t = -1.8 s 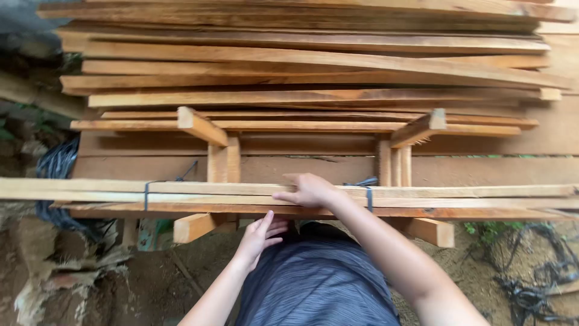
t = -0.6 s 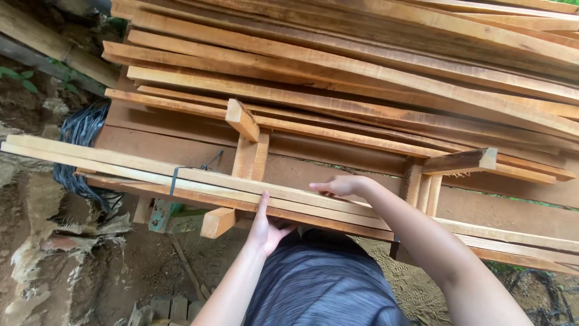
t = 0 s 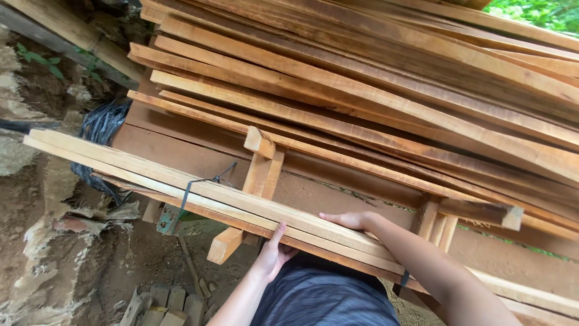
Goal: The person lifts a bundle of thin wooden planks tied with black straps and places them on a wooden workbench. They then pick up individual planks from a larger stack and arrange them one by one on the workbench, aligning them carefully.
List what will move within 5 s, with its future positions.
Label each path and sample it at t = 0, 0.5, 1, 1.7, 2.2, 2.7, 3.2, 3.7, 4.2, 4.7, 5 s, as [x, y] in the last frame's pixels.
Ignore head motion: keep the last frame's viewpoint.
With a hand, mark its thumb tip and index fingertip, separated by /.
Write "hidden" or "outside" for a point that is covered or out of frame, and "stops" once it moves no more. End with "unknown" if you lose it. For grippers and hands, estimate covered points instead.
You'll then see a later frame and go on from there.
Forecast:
strapped bundle of thin wooden planks: [289, 230] [288, 226] [299, 213] [300, 214] [317, 225] [314, 217] [319, 219] [309, 220] [304, 222] [290, 219] [287, 217]
left hand: [279, 224]/[291, 223] [280, 222]/[289, 222] [291, 218]/[295, 216] [289, 223]/[297, 220] [324, 266]/[315, 263] [425, 239]/[396, 220] [419, 235]/[399, 225] [410, 236]/[404, 205] [314, 253]/[308, 217] [312, 247]/[313, 217] [318, 257]/[313, 235]
right hand: [320, 216]/[328, 227] [317, 213]/[320, 226] [328, 205]/[350, 205] [327, 207]/[342, 204] [360, 205]/[360, 204] [424, 260]/[401, 246] [434, 257]/[409, 241] [422, 264]/[395, 254] [318, 204]/[338, 194] [311, 205]/[328, 200] [305, 203]/[317, 190]

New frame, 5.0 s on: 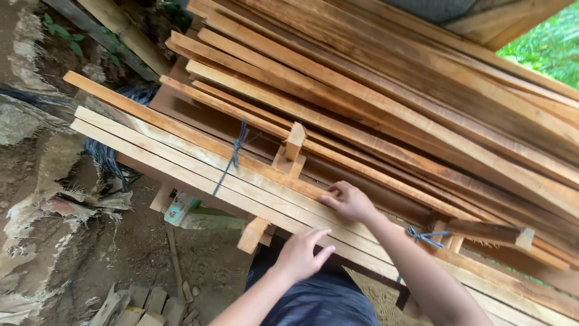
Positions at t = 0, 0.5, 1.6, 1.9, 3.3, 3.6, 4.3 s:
strapped bundle of thin wooden planks: [303, 212] [299, 195] [303, 196] [304, 202] [329, 223] [371, 258] outside
left hand: [333, 251]/[328, 230] [210, 167]/[182, 175] [211, 184]/[226, 183] [219, 225]/[228, 227] [309, 223]/[305, 220] [344, 269]/[342, 246] outside
right hand: [321, 201]/[331, 192] [237, 165]/[258, 157] [245, 163]/[257, 143] [322, 193]/[325, 174] [397, 245]/[400, 209] [477, 299]/[482, 238] outside

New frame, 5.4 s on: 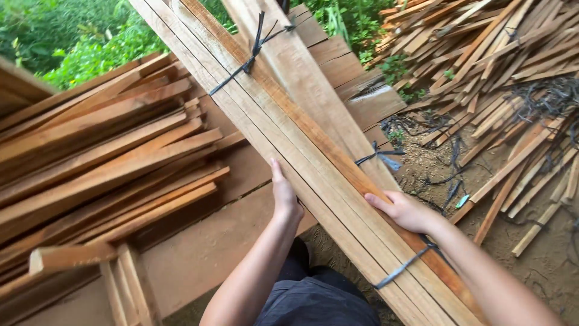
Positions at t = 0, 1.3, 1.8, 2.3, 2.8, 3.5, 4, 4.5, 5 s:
strapped bundle of thin wooden planks: [312, 163] [293, 120] [291, 118] [287, 107] [299, 117] [308, 125] [306, 136] [306, 135] [311, 140]
left hand: [273, 161]/[287, 159] [266, 112]/[275, 122] [271, 135]/[276, 138] [302, 209]/[303, 206] [334, 251]/[339, 238] [347, 244]/[340, 235] [345, 242]/[345, 233] [344, 277]/[360, 261] [342, 273]/[356, 258]
right hand: [367, 198]/[370, 206] [330, 155]/[335, 166] [329, 152]/[339, 163] [360, 189]/[364, 179] [391, 250]/[384, 236] [403, 244]/[390, 238] [402, 238]/[391, 231] [427, 279]/[407, 275] [425, 281]/[400, 285]

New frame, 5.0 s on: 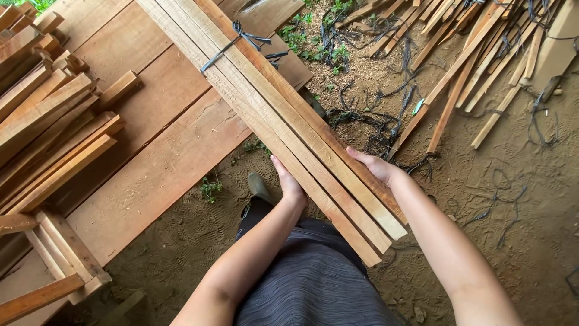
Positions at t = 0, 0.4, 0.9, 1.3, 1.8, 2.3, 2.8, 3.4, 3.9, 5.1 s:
strapped bundle of thin wooden planks: [176, 9] [190, 26] [182, 12] [176, 6] outside outside [220, 13] outside outside outside
left hand: [271, 157]/[292, 148] [285, 153]/[288, 147] [291, 161]/[292, 155] [291, 161]/[288, 159] [350, 275]/[395, 213] [348, 272]/[388, 231] [350, 275]/[390, 235] [283, 180]/[251, 157] [264, 156]/[289, 145] [65, 239]/[15, 230]
right hand: [349, 147]/[338, 165] [344, 147]/[336, 147] [348, 158]/[352, 147] [410, 194]/[394, 195] [416, 224]/[400, 211] [402, 230]/[391, 214] [399, 234]/[389, 219] [396, 173]/[382, 167] [324, 142]/[319, 160] [111, 189]/[101, 149]

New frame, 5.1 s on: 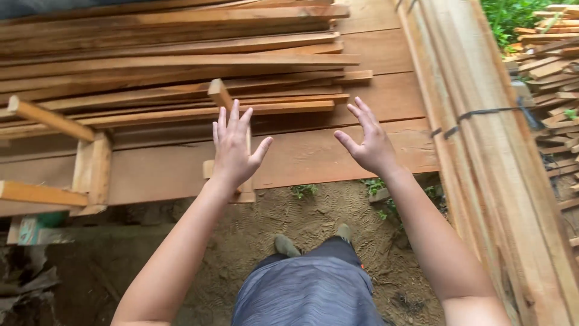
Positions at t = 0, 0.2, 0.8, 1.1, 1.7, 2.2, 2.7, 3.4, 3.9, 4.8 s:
long wooden plank with a pale end: [122, 96] [122, 96] [122, 96] [122, 96] [122, 96] [122, 96] [141, 86] outside [90, 127] [144, 138]
left hand: [271, 142]/[249, 110] [244, 140]/[223, 112] [187, 121]/[172, 101] [155, 121]/[144, 102] [124, 123]/[117, 106] [162, 121]/[157, 107] [164, 125]/[159, 116] [82, 118]/[73, 104] [142, 156]/[134, 147] [167, 166]/[163, 156]
right hand: [337, 137]/[351, 107] [306, 130]/[316, 101] [249, 93]/[255, 80] [207, 94]/[216, 79] [154, 116]/[168, 101] [192, 116]/[203, 104] [206, 114]/[211, 102] [151, 107]/[162, 90] [190, 154]/[199, 135] [202, 159]/[210, 148]

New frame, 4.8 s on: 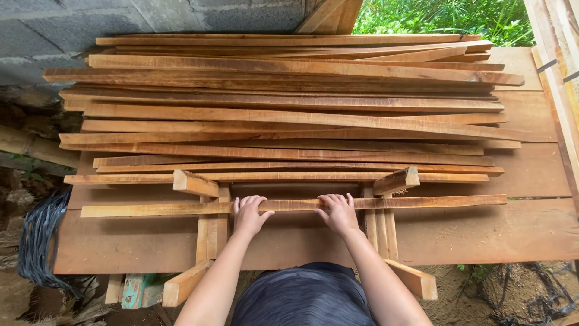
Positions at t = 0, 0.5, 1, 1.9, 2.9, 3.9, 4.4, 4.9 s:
long wooden plank with a pale end: [294, 205] [293, 239] [289, 246] [291, 248] [295, 249] [291, 245] [291, 246] [294, 250]
left hand: [272, 213]/[264, 200] [270, 245]/[262, 230] [266, 250]/[259, 237] [264, 251]/[258, 237] [273, 254]/[262, 239] [270, 251]/[266, 236] [270, 235]/[264, 240] [262, 185]/[254, 169]
right hand: [316, 211]/[321, 197] [316, 246]/[323, 232] [314, 252]/[320, 237] [315, 253]/[319, 241] [308, 253]/[322, 237] [299, 251]/[313, 236] [299, 250]/[314, 240] [322, 185]/[329, 170]

